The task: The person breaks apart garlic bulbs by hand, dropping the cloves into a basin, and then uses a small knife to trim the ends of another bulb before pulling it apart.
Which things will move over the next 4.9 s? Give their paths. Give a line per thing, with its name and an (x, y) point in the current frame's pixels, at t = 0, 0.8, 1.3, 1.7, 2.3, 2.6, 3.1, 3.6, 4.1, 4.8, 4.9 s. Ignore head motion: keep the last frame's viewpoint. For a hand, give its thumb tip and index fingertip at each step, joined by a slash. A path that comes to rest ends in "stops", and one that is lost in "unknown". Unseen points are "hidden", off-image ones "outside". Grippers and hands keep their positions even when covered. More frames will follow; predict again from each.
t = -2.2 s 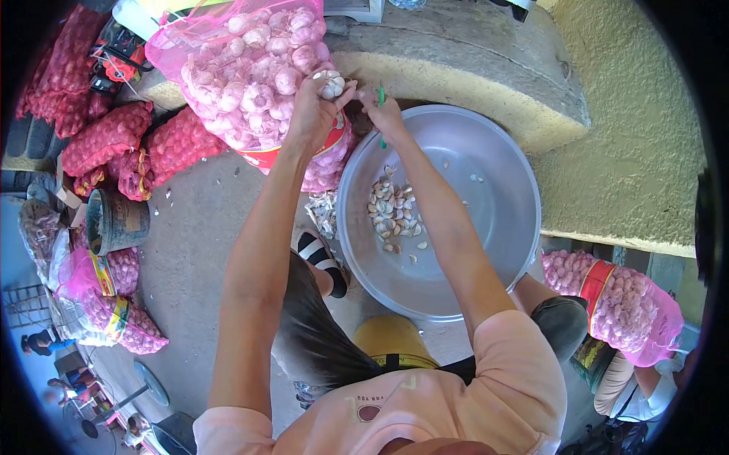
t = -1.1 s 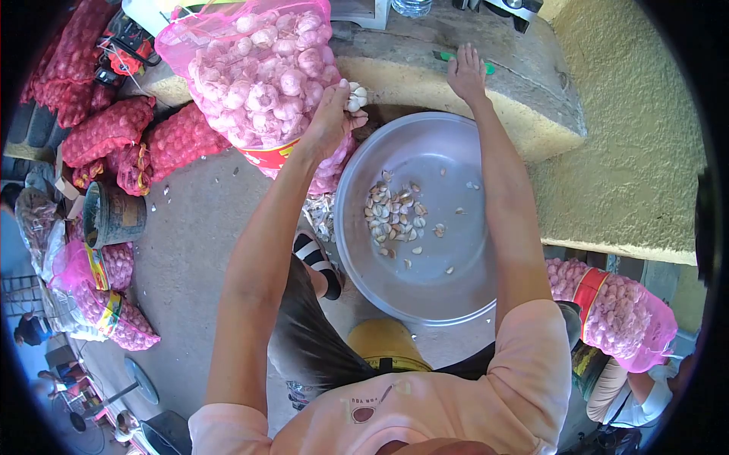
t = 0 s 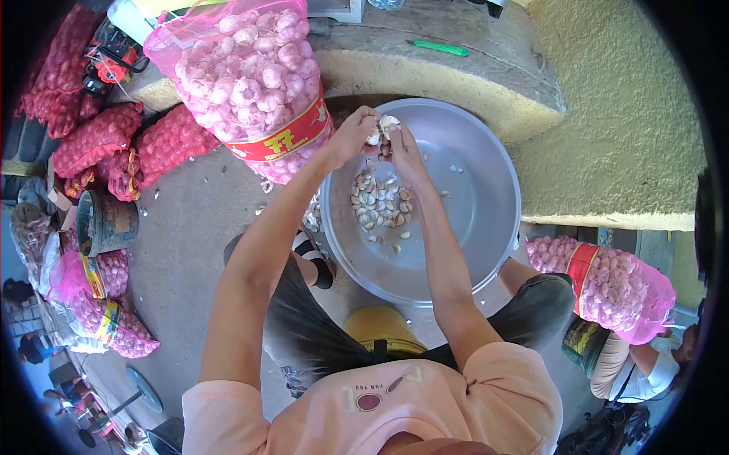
white garlic bulb: (382, 129) (393, 131) (395, 135) (394, 139) (387, 128) (385, 130) (384, 148) (403, 147) (407, 150) (402, 137) (400, 138)
left hand: (378, 114)/(380, 122) (407, 126)/(406, 124) (411, 134)/(404, 127) (412, 138)/(402, 132) (404, 119)/(396, 121) (403, 127)/(398, 120) (402, 152)/(404, 146) (418, 158)/(403, 152) (425, 148)/(414, 149) (409, 126)/(398, 135) (404, 121)/(396, 137)
right hand: (395, 126)/(383, 134) (415, 123)/(408, 126) (416, 129)/(411, 131) (418, 145)/(416, 149) (397, 158)/(394, 161) (407, 162)/(404, 164) (428, 146)/(417, 151) (420, 147)/(416, 151) (425, 143)/(413, 166) (415, 133)/(407, 152) (411, 135)/(410, 147)

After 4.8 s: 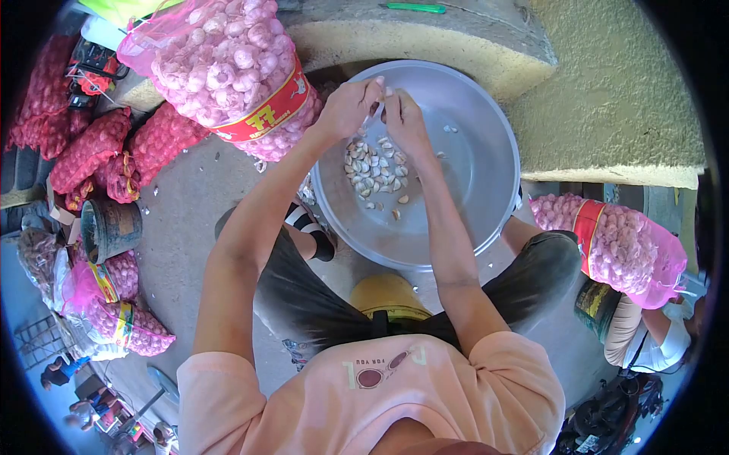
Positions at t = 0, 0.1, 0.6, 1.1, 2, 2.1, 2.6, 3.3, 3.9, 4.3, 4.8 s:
white garlic bulb: (378, 96) (377, 97) (376, 98) (359, 102) (375, 83) (371, 85) (376, 89) (366, 71) (376, 78) (383, 80) (384, 86)
left hand: (383, 84)/(375, 95) (379, 80)/(374, 98) (377, 77)/(371, 93) (365, 70)/(361, 92) (364, 67)/(367, 72) (366, 75)/(365, 78) (373, 74)/(373, 100) (352, 68)/(366, 87) (372, 68)/(377, 83) (376, 66)/(384, 78) (382, 74)/(382, 89)
right hand: (390, 90)/(386, 110) (385, 92)/(388, 105) (391, 83)/(375, 100) (389, 99)/(381, 117) (369, 88)/(374, 72) (372, 94)/(377, 73) (383, 85)/(379, 79) (366, 74)/(366, 63) (378, 86)/(377, 69) (397, 70)/(391, 62) (397, 71)/(387, 83)

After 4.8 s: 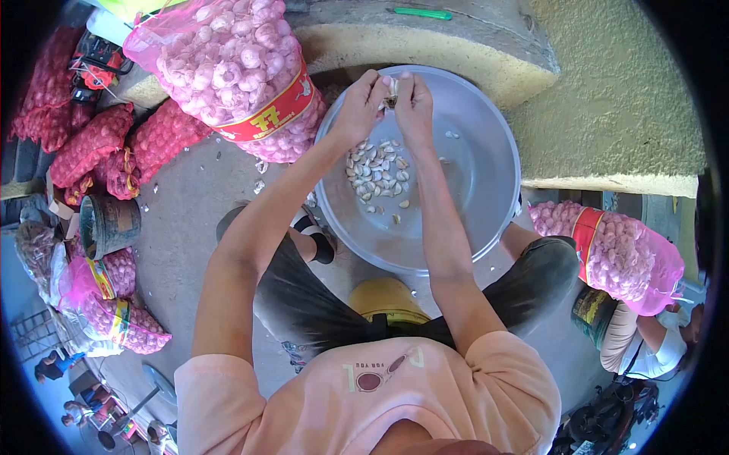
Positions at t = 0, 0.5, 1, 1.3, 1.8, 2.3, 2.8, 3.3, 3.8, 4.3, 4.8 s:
white garlic bulb: (391, 91) (384, 99) (384, 105) (380, 115) (389, 120) (377, 117) (376, 107) (388, 80) stops
left hand: (389, 79)/(388, 94) (384, 85)/(378, 96) (384, 95)/(378, 101) (387, 83)/(391, 108) (404, 101)/(403, 116) (393, 102)/(389, 112) (385, 91)/(386, 105) (387, 83)/(389, 75) stops
right hand: (404, 77)/(394, 88) (394, 83)/(385, 92) (390, 89)/(382, 101) (394, 88)/(395, 91) (407, 94)/(405, 96) (403, 115)/(409, 118) (384, 106)/(380, 101) (398, 87)/(394, 84) (398, 87)/(389, 78) (388, 94)/(386, 83) (389, 90)/(391, 82)

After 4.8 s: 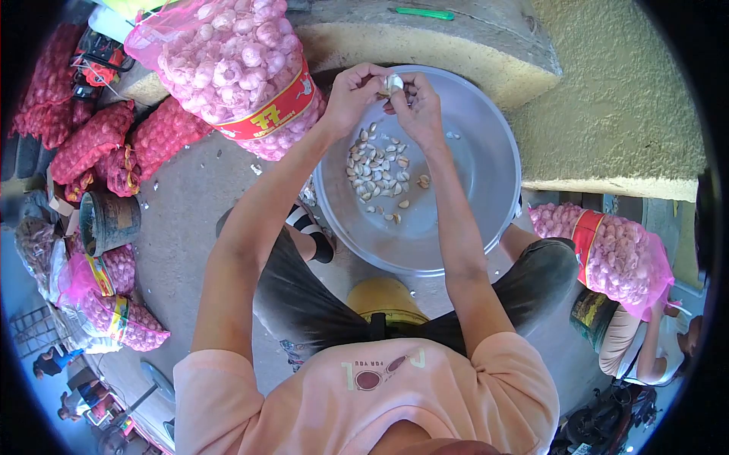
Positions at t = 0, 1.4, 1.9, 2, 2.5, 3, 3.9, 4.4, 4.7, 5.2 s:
white garlic bulb: (393, 84) (391, 89) (396, 88) (397, 89) (406, 88) (400, 90) (409, 91) (408, 97) (405, 97) (410, 93)
left hand: (385, 79)/(393, 74) (385, 93)/(394, 86) (394, 90)/(395, 81) (390, 87)/(393, 84) (390, 87)/(392, 76) (395, 89)/(403, 83) (398, 89)/(395, 81) (401, 93)/(401, 101) (399, 93)/(393, 100) (385, 75)/(384, 92)
right hand: (390, 90)/(392, 82) (392, 92)/(394, 83) (396, 90)/(394, 86) (396, 91)/(396, 86) (408, 87)/(406, 79) (399, 93)/(400, 88) (409, 94)/(409, 82) (404, 93)/(405, 92) (409, 85)/(401, 100) (422, 81)/(404, 101)

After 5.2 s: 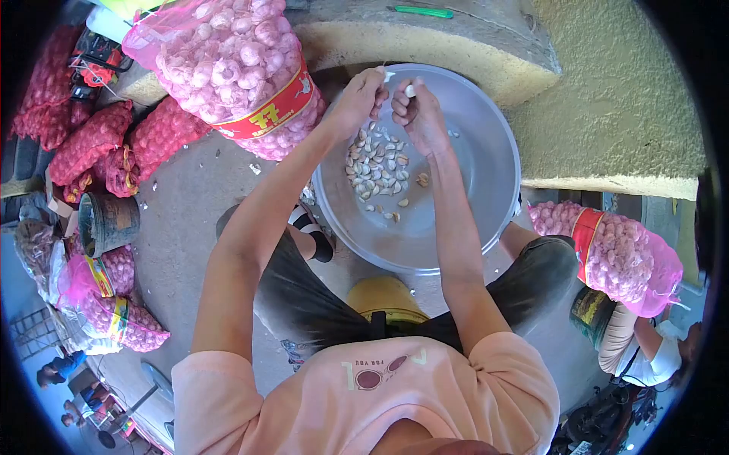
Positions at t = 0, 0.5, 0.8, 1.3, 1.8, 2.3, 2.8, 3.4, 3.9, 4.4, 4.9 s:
green utility knife: (423, 11) (423, 11) (423, 11) (423, 11) (423, 11) (423, 11) (423, 11) (413, 5) (344, 48) (323, 51) (320, 58)
white garlic bulb: hidden hidden hidden hidden hidden hidden hidden (207, 25) (258, 51) (268, 43) (274, 41)
left hand: (385, 73)/(384, 91) (336, 59)/(313, 59) (298, 52)/(300, 48) (303, 48)/(310, 44) (289, 43)/(291, 39) (198, 9)/(198, 3) (207, 5)/(201, 6) (215, 18)/(208, 10) (235, 52)/(249, 39) (235, 42)/(269, 25) (236, 39)/(272, 20)
right hand: (421, 80)/(404, 99) (383, 161)/(383, 162) (393, 164)/(394, 170) (423, 166)/(436, 162) (373, 87)/(376, 87) (393, 170)/(395, 163) (425, 55)/(427, 39) (420, 19)/(420, 20) (356, 56)/(344, 56) (320, 55)/(314, 41) (305, 59)/(308, 23)

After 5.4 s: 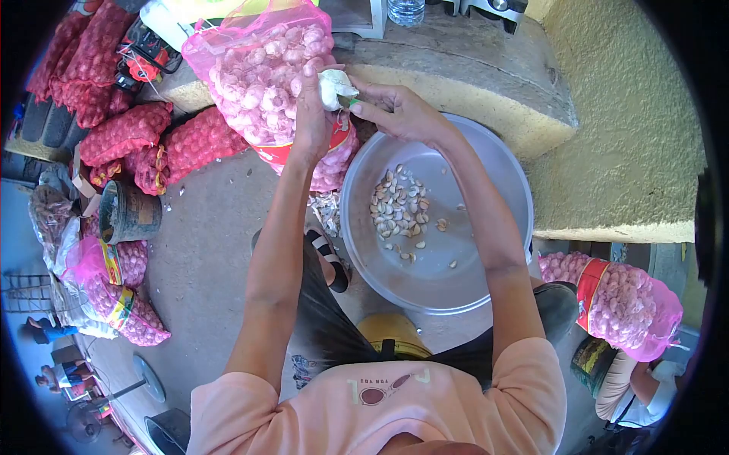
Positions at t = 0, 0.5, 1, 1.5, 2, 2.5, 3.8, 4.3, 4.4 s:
green utility knife: (367, 109) (382, 116) (403, 121) (387, 118) (401, 103) (386, 94) (395, 104) (386, 96) (389, 95)
white garlic bulb: (335, 89) (345, 106) (356, 88) (349, 100) (340, 86) (347, 104) (351, 89) (343, 90) (345, 92)
left hand: (301, 67)/(339, 67) (326, 74)/(356, 102) (352, 81)/(360, 75) (338, 81)/(353, 95) (329, 74)/(341, 77) (338, 83)/(353, 96) (341, 80)/(348, 71) (335, 80)/(341, 72) (332, 78)/(344, 76)
right hand: (356, 114)/(353, 87) (367, 117)/(355, 84) (382, 104)/(372, 83) (374, 118)/(365, 90) (372, 100)/(373, 93) (364, 95)/(362, 86) (371, 96)/(364, 102) stops

